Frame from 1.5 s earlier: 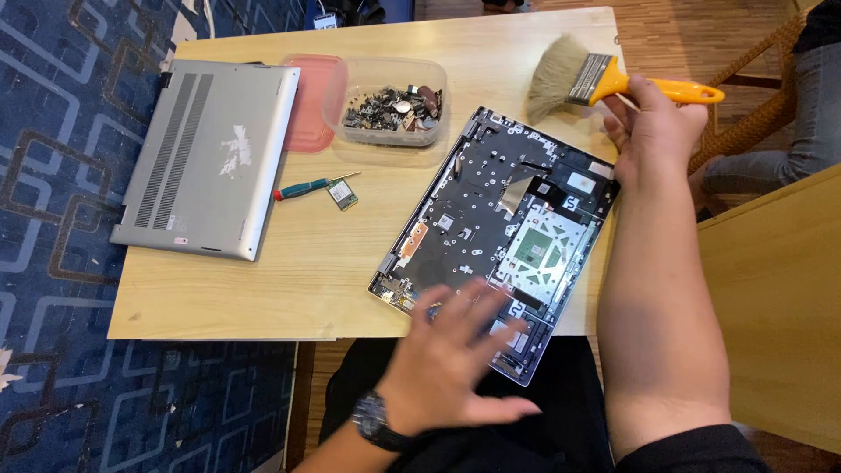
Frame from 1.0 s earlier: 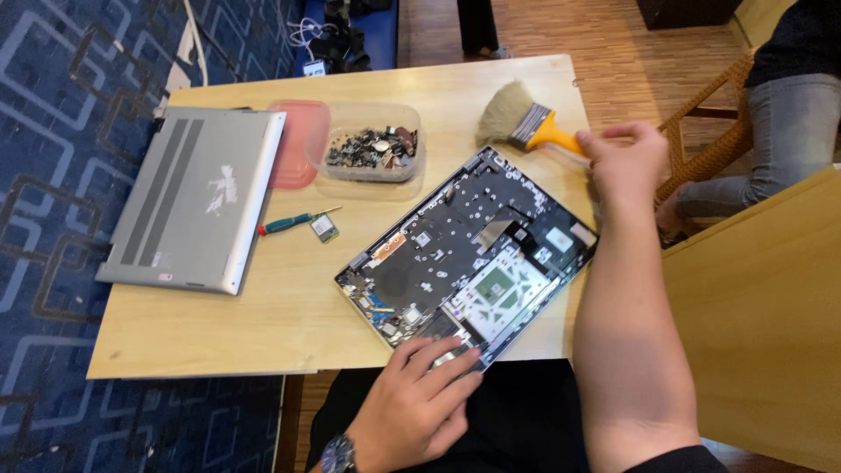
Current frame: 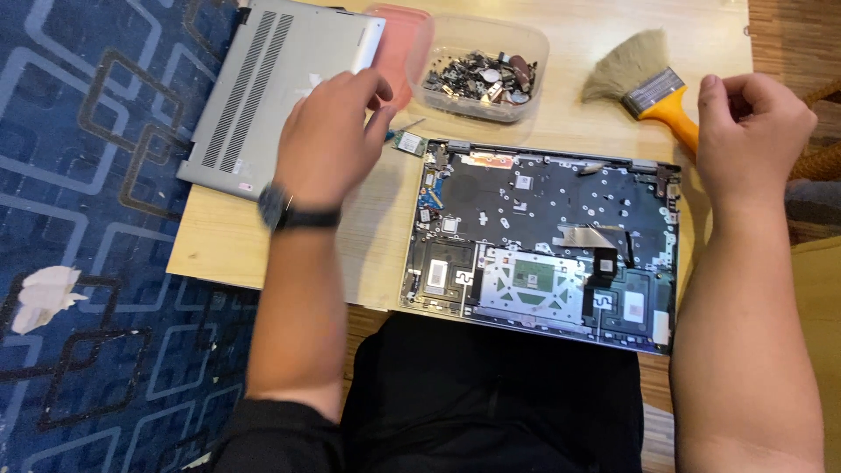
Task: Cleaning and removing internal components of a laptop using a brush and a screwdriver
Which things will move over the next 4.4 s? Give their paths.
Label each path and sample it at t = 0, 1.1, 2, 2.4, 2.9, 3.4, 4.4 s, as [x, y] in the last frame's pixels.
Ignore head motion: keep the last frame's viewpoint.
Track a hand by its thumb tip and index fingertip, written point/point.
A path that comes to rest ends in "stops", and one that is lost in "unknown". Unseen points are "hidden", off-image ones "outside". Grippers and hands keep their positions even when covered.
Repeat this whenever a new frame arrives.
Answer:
teal screwdriver with red cap: [390, 134] [525, 159] [473, 131] [475, 133] [457, 156] [454, 163] [468, 123]
left hand: [388, 109]/[379, 109] [504, 161]/[493, 147] [388, 55]/[366, 95] [395, 58]/[374, 96] [393, 58]/[373, 97] [398, 65]/[377, 101] [404, 69]/[383, 103]
right hand: [711, 77]/[713, 106] [547, 162]/[541, 136] [463, 112]/[475, 107] [459, 120]/[470, 112] [444, 136]/[450, 133] [440, 146]/[447, 139] [457, 107]/[469, 102]

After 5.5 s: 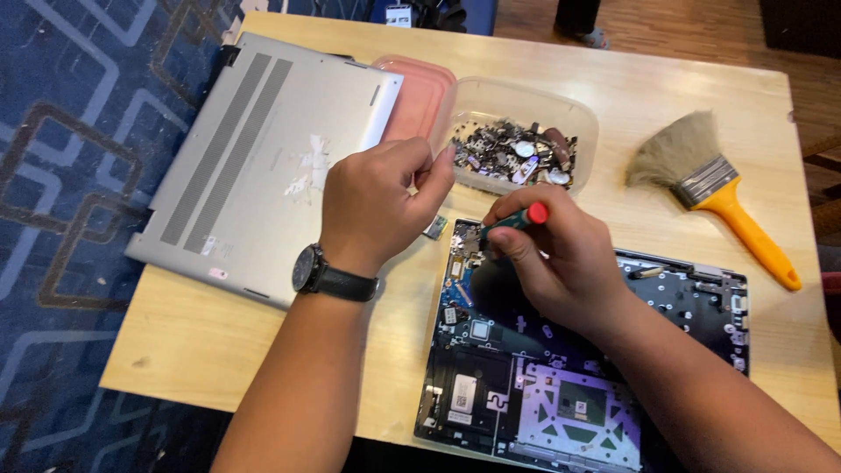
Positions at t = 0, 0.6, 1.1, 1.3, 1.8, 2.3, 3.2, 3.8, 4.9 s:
teal screwdriver with red cap: [498, 230] [498, 224] [523, 229] [512, 238] [551, 210] [556, 201] [520, 221] [547, 207] [527, 278]
left hand: [447, 155]/[414, 189] [446, 154]/[416, 189] [445, 158]/[415, 192] [447, 160]/[418, 193] [466, 251]/[435, 251] [466, 267]/[438, 249] [455, 263]/[439, 251] [459, 259]/[439, 251] [465, 260]/[438, 251]
right hand: [496, 230]/[500, 219] [493, 225]/[499, 217] [526, 216]/[534, 211] [508, 227]/[515, 223] [563, 195]/[572, 195] [568, 182]/[578, 180] [520, 197]/[529, 200] [544, 180]/[548, 190] [515, 287]/[475, 274]

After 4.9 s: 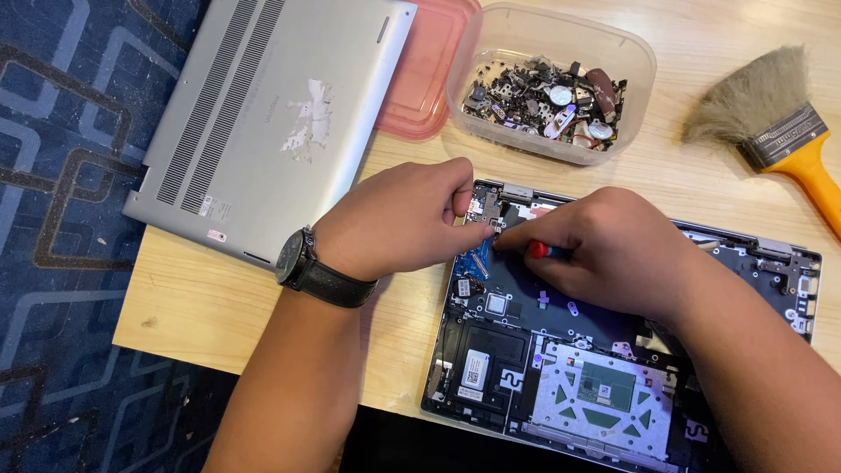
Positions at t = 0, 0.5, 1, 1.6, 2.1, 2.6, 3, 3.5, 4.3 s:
teal screwdriver with red cap: [553, 251] [812, 228] outside [830, 380] [831, 380] [832, 383] [837, 389] outside outside
left hand: [482, 229]/[451, 219] [478, 214]/[448, 220] [518, 199]/[458, 227] [496, 400]/[470, 328] [497, 399]/[479, 351] [488, 370]/[474, 331] [501, 380]/[499, 323] [506, 389]/[506, 330] [505, 389]/[508, 334]
right hand: [538, 261]/[493, 245] [725, 217]/[660, 176] [821, 338]/[821, 316] [822, 357]/[810, 353] [823, 357]/[804, 347] [823, 356]/[797, 344] [817, 356]/[818, 330] outside outside

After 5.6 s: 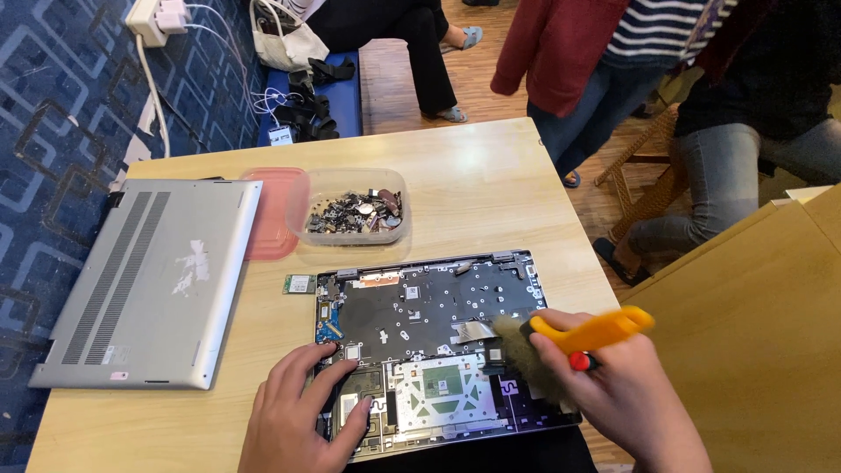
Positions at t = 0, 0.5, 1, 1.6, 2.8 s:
paintbrush with orange handle: [555, 342] [527, 304] [514, 333] [492, 387] [568, 344]
teal screwdriver with red cap: [582, 361] hidden hidden hidden [608, 376]
left hand: [364, 403]/[356, 365] [400, 449]/[353, 367] stops
right hand: [540, 349]/[536, 324] [521, 319]/[522, 291] [519, 362]/[504, 310] [494, 398]/[472, 370] [565, 344]/[564, 327]

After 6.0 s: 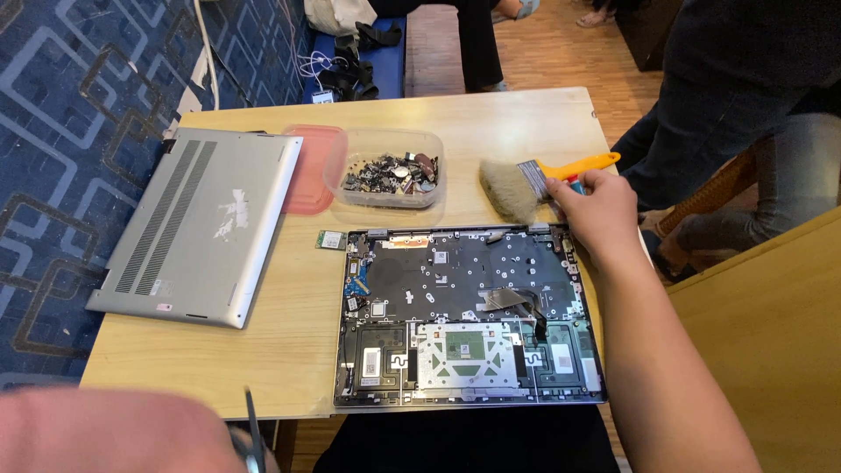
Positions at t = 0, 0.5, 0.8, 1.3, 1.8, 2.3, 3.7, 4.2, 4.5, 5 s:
teal screwdriver with red cap: [577, 187] [576, 185] [576, 183] [486, 206] [479, 209] hidden hidden hidden hidden hidden
right hand: [554, 183]/[568, 187] [573, 159]/[561, 181] [569, 172]/[549, 183] [511, 187]/[487, 202] [487, 195]/[475, 205] [443, 195]/[461, 190] [432, 196]/[443, 199] stops

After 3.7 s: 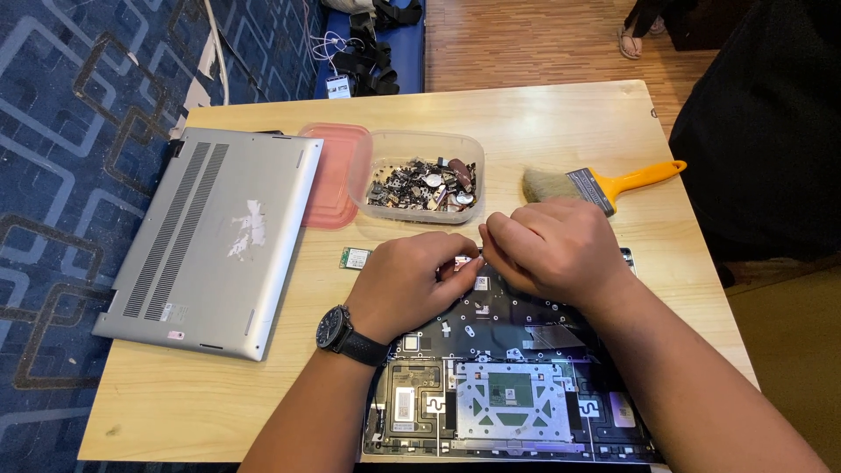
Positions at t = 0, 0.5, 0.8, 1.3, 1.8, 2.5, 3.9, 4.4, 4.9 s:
teal screwdriver with red cap: hidden hidden hidden hidden hidden [544, 230] [597, 179] [552, 224] [554, 225]
left hand: [476, 265]/[477, 253] [477, 263]/[476, 254] [477, 262]/[476, 254] [473, 259]/[473, 252] [467, 256]/[462, 255] [467, 274]/[463, 263] [503, 278]/[509, 259] [508, 267]/[499, 249] [497, 253]/[497, 251]
right hand: [484, 227]/[497, 231] [488, 225]/[499, 232] [487, 224]/[498, 231] [487, 221]/[494, 224] [502, 245]/[471, 212] [532, 246]/[526, 245] [578, 175]/[612, 126] [529, 220]/[547, 191] [542, 218]/[558, 183]

